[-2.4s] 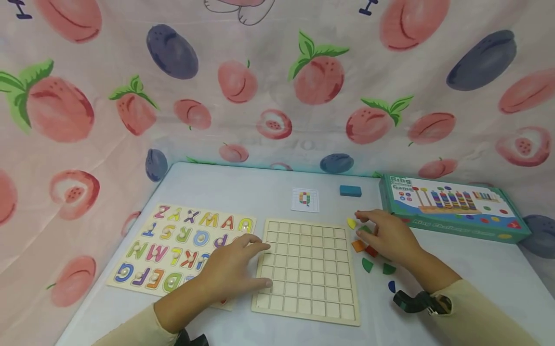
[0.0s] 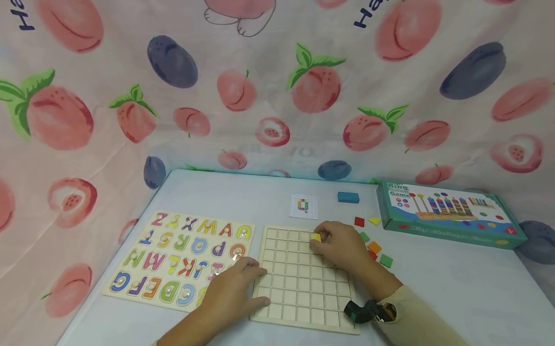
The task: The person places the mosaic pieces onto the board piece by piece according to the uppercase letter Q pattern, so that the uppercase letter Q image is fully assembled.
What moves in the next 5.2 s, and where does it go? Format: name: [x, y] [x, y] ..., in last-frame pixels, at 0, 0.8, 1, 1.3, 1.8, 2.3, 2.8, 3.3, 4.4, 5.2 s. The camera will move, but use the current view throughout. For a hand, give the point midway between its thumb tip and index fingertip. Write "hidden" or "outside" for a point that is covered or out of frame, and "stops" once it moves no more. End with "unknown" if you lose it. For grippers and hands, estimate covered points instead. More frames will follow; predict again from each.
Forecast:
yellow quarter-circle mosaic piece: [316, 237] [291, 244] stops
red square mosaic piece: [359, 222] [359, 222] [359, 222] [359, 222] [359, 222] [359, 222] [359, 222] [359, 221] [351, 222] [312, 240]
right hand: [314, 238] [290, 245] [292, 245] [294, 245] [296, 245] [303, 243] [336, 232] [357, 221] [351, 221] [311, 239]

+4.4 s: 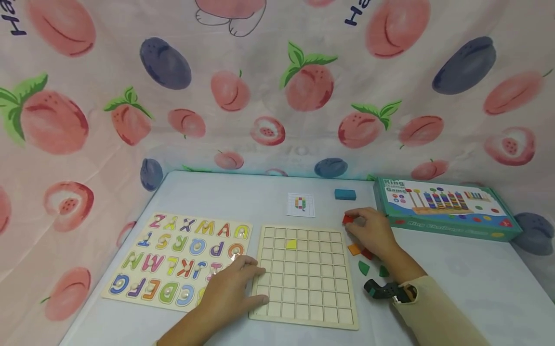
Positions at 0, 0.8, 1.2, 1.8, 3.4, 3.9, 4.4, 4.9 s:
red square mosaic piece: [348, 219] [309, 238] [304, 244] stops
yellow quarter-circle mosaic piece: [372, 217] [372, 217] [372, 217] [372, 217] hidden [372, 230] [376, 232] [378, 234]
right hand: [348, 218] [308, 237] [303, 242] [302, 243] [363, 219] [372, 228] [374, 232] [378, 236]

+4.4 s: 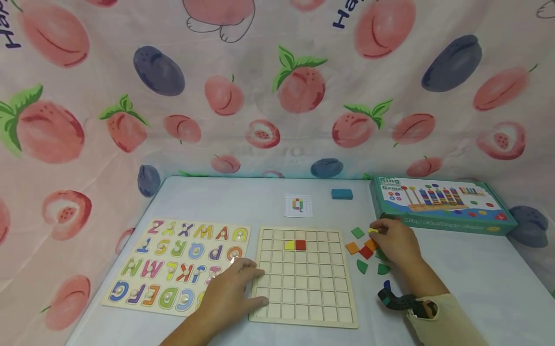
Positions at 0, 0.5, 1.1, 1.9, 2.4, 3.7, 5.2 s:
yellow quarter-circle mosaic piece: [373, 231] [375, 233] [376, 229] [315, 245] stops
right hand: [371, 231] [376, 234] [373, 232] [316, 247] [313, 247] [333, 234] [355, 231]

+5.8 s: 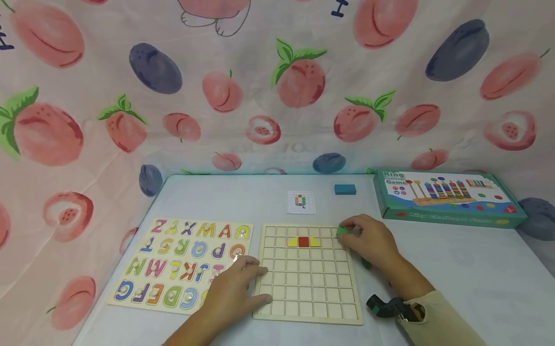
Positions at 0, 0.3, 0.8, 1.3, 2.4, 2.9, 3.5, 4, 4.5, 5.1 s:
green square mosaic piece: [343, 232] [332, 239] [318, 253] stops
green square mosaic piece: [387, 250] [387, 250] [387, 250] [387, 250] [387, 250] [386, 249] [387, 246] [378, 240] [348, 248] [320, 262]
right hand: [342, 231] [329, 239] [317, 253] [316, 255] [383, 242] [387, 249] [386, 247] [377, 241] [347, 249] [320, 264]

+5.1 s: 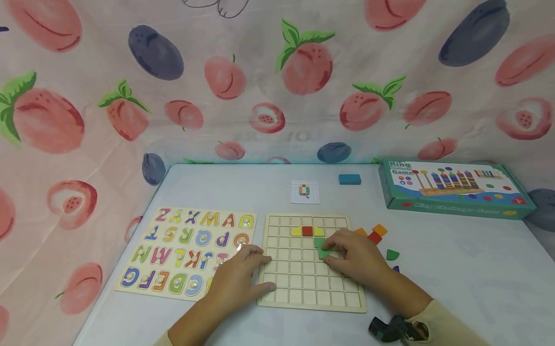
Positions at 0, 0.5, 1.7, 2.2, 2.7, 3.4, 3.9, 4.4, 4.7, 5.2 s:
orange square mosaic piece: [380, 231] [380, 231] [380, 231] [380, 229] [361, 227] [315, 233] [296, 242] stops
right hand: [324, 254] [322, 258] [380, 229] [380, 230] [358, 227] [313, 234] [297, 245] [298, 246] [299, 246] [308, 241]

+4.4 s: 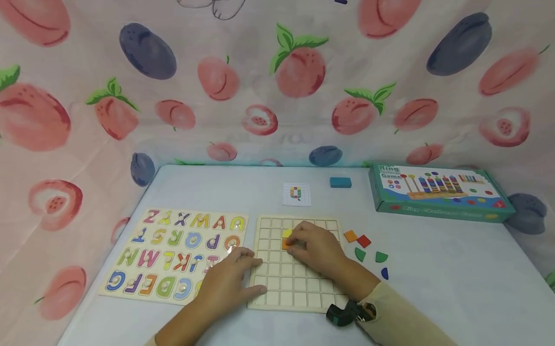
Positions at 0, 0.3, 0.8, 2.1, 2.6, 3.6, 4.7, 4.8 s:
orange square mosaic piece: [350, 236] [350, 236] [350, 236] [351, 236] [349, 234] [326, 238] [287, 257] [287, 257]
right hand: [289, 248] [290, 248] [299, 243] [351, 234] [348, 233] [325, 238] [290, 262] [290, 262]

